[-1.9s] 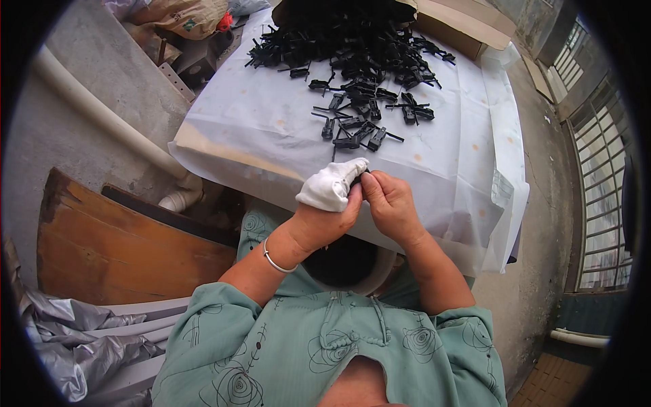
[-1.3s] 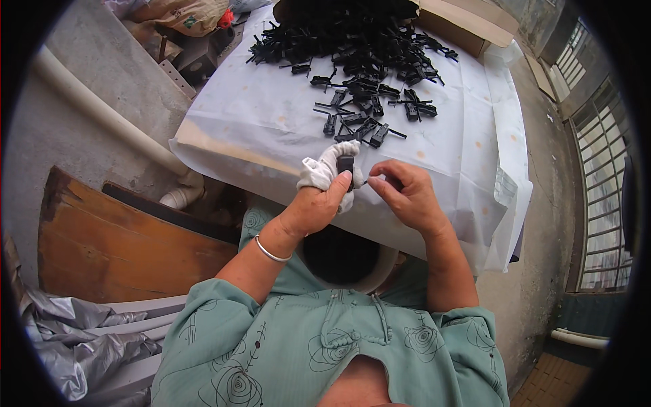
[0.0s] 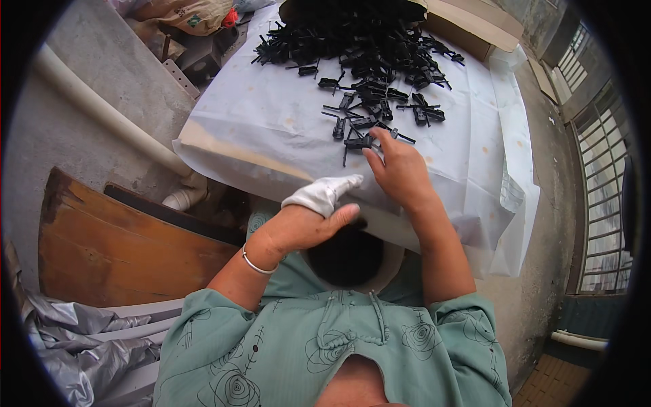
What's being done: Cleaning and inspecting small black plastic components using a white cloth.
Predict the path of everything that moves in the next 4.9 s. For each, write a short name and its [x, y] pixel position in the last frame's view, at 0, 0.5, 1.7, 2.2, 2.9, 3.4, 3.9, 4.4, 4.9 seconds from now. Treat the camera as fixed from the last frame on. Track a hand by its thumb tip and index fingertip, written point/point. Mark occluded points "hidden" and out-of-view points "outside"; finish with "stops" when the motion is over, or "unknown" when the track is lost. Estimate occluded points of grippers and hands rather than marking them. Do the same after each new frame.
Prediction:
black plastic component: [357, 143] [359, 176] [346, 163] [365, 183] [362, 180] hidden hidden hidden hidden
black plastic component: [376, 134] [376, 134] [376, 134] [376, 134] [376, 134] [372, 145] [386, 146] [381, 176] [386, 174]
left hand: [352, 204]/[354, 175] [343, 169]/[355, 166] [353, 172]/[354, 152] [371, 193]/[376, 173] [360, 190]/[368, 172] [362, 163]/[363, 143] [374, 148]/[377, 136] [373, 182]/[389, 163] [386, 187]/[392, 161]
right hand: [367, 152]/[372, 144] [372, 183]/[366, 161] [372, 188]/[374, 183] [369, 186]/[376, 190] [362, 184]/[364, 195] [379, 163]/[382, 159] [379, 167]/[384, 167] [381, 176]/[387, 171] [384, 175]/[392, 167]

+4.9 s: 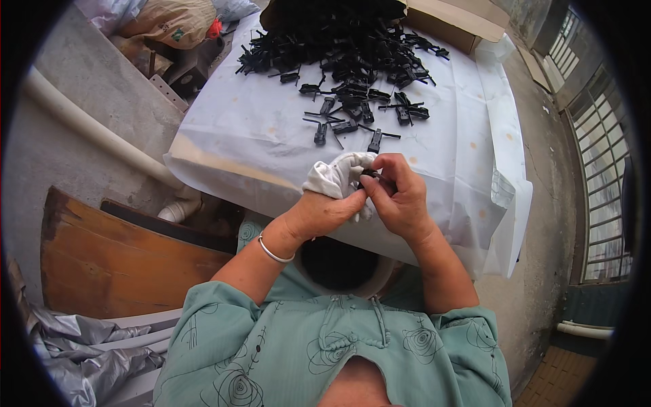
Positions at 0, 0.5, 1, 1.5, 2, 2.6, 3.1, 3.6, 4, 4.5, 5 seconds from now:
black plastic component: [366, 178] [363, 174] [354, 180] [358, 178] [351, 176] hidden hidden hidden hidden hidden hidden
black plastic component: [375, 140] [375, 140] [375, 140] [375, 140] [375, 140] [369, 149] [353, 166] [352, 174] [337, 163] [349, 176] [338, 183]
left hand: [368, 191]/[374, 164] [363, 186]/[368, 164] [357, 184]/[355, 158] [356, 185]/[368, 163] [353, 188]/[358, 170] [342, 187]/[344, 165] [351, 170]/[353, 156] [353, 181]/[353, 163] [347, 172]/[342, 147] [353, 186]/[361, 170] [343, 195]/[349, 177]
right hand: [366, 179]/[374, 170] [374, 171]/[376, 181] [363, 178]/[361, 189] [366, 190]/[370, 190] [355, 180]/[363, 190] [376, 153]/[372, 140] [351, 190]/[356, 183] [357, 172]/[358, 187] [361, 184]/[364, 184] [360, 180]/[367, 185] [347, 184]/[352, 203]

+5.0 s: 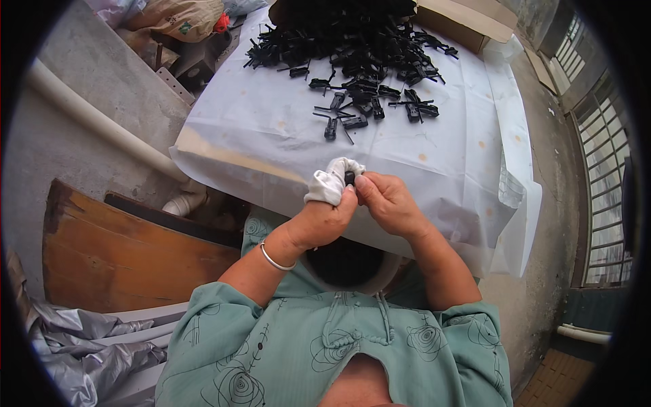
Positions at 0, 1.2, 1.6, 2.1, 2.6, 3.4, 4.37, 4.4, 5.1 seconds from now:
black plastic component: [331, 128] [352, 150] [365, 158] [376, 176] [369, 173] [363, 175] hidden hidden hidden
black plastic component: [355, 122] [355, 122] [355, 122] [355, 122] [355, 122] [355, 122] [350, 139] [353, 136] [358, 167]
left hand: [354, 191]/[361, 173] [348, 146]/[348, 142] [351, 153]/[360, 144] [371, 174]/[376, 162] [367, 181]/[370, 161] [361, 188]/[375, 167] [324, 178]/[333, 173] [320, 173]/[330, 169] [359, 181]/[362, 162]
right hand: [359, 180]/[362, 199] [368, 182]/[372, 170] [369, 182]/[373, 173] [379, 167]/[387, 170] [369, 173]/[366, 188] [372, 180]/[377, 175] [355, 157]/[361, 154] [356, 158]/[361, 154] [366, 165]/[370, 178]

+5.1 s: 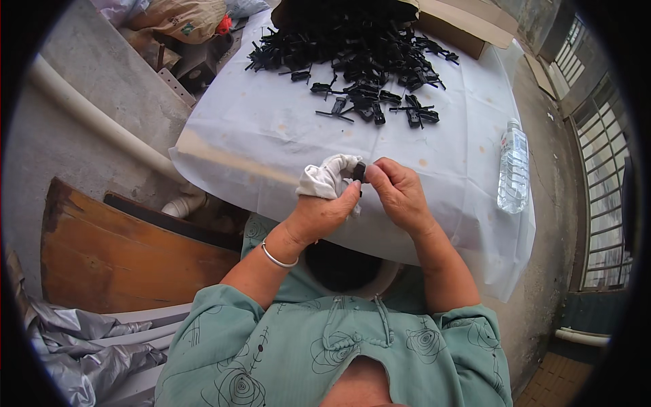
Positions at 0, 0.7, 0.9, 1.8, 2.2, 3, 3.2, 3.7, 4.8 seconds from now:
black plastic component: [359, 172] [344, 160] [341, 158] [359, 179] hidden hidden hidden hidden hidden
bunch of black plastic components: hidden hidden hidden [390, 64] [390, 64] [391, 121] [390, 140] [392, 122] [392, 122]
black plastic component: hidden hidden hidden hidden hidden hidden [434, 164] [424, 179] [391, 191]
left hand: [359, 186]/[362, 167] [352, 173]/[352, 151] [349, 166]/[352, 144] [360, 193]/[365, 176] [353, 114]/[354, 93] [415, 95]/[403, 84] [416, 110]/[404, 95] [412, 174]/[414, 158] [394, 197]/[400, 178]
right hand: [366, 170]/[370, 183] [368, 179]/[369, 184] [373, 182]/[374, 177] [361, 186]/[363, 199] [392, 172]/[397, 188] [392, 185]/[400, 196] [435, 175]/[437, 180] [425, 198]/[431, 198] [398, 193]/[399, 203]

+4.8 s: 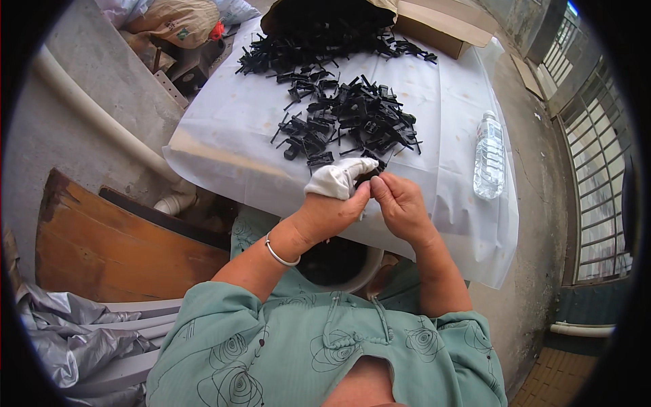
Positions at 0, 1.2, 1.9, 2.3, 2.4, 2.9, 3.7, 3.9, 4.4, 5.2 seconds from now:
black plastic component: [366, 179] [355, 187] hidden hidden hidden hidden hidden hidden hidden hidden
black plastic component: hidden [374, 162] [369, 176] [370, 171] [368, 173] [389, 164] [394, 170] [390, 175] [397, 167] [361, 174]
left hand: [369, 183]/[374, 166] [358, 194]/[366, 180] [363, 174]/[367, 159] [368, 159]/[373, 161] [369, 160]/[376, 163] [384, 168]/[392, 158] [384, 190]/[394, 168] [382, 192]/[390, 174] [381, 189]/[373, 168] [362, 186]/[367, 167]
right hand: [373, 180]/[375, 192] [364, 192]/[371, 201] [391, 170]/[389, 161] [380, 186]/[372, 175] [374, 190]/[366, 181] [370, 191]/[376, 177] [392, 169]/[399, 177] [404, 165]/[402, 176] [293, 216]/[299, 210] [373, 181]/[373, 191]

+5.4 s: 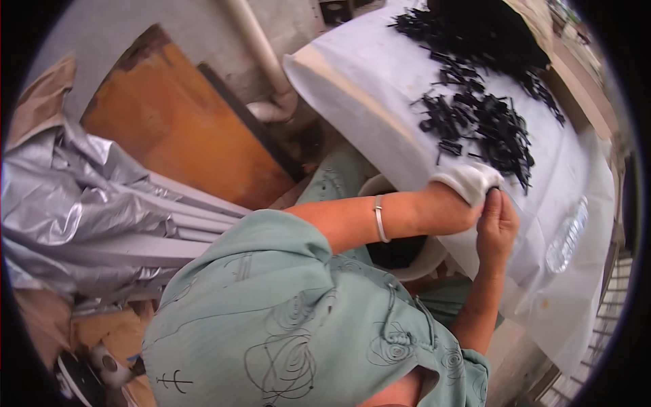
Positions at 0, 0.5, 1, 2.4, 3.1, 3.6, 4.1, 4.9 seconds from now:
black plastic component: [492, 191] [494, 179] hidden [456, 191] hidden hidden hidden hidden
black plastic component: hidden hidden hidden [481, 186] [484, 187] [483, 186] [483, 186] [460, 206]
left hand: [483, 196]/[495, 180] [490, 194]/[497, 172] [470, 211]/[484, 205] [455, 204]/[467, 194] [448, 214]/[457, 200] [440, 253]/[439, 245] [431, 254]/[436, 251] [467, 192]/[470, 200]
right hand: [490, 190]/[478, 200] [489, 214]/[490, 203] [419, 143]/[415, 143] [473, 204]/[467, 214] [482, 190]/[492, 195] [513, 168]/[504, 165] [503, 160]/[500, 165] [471, 209]/[470, 185]

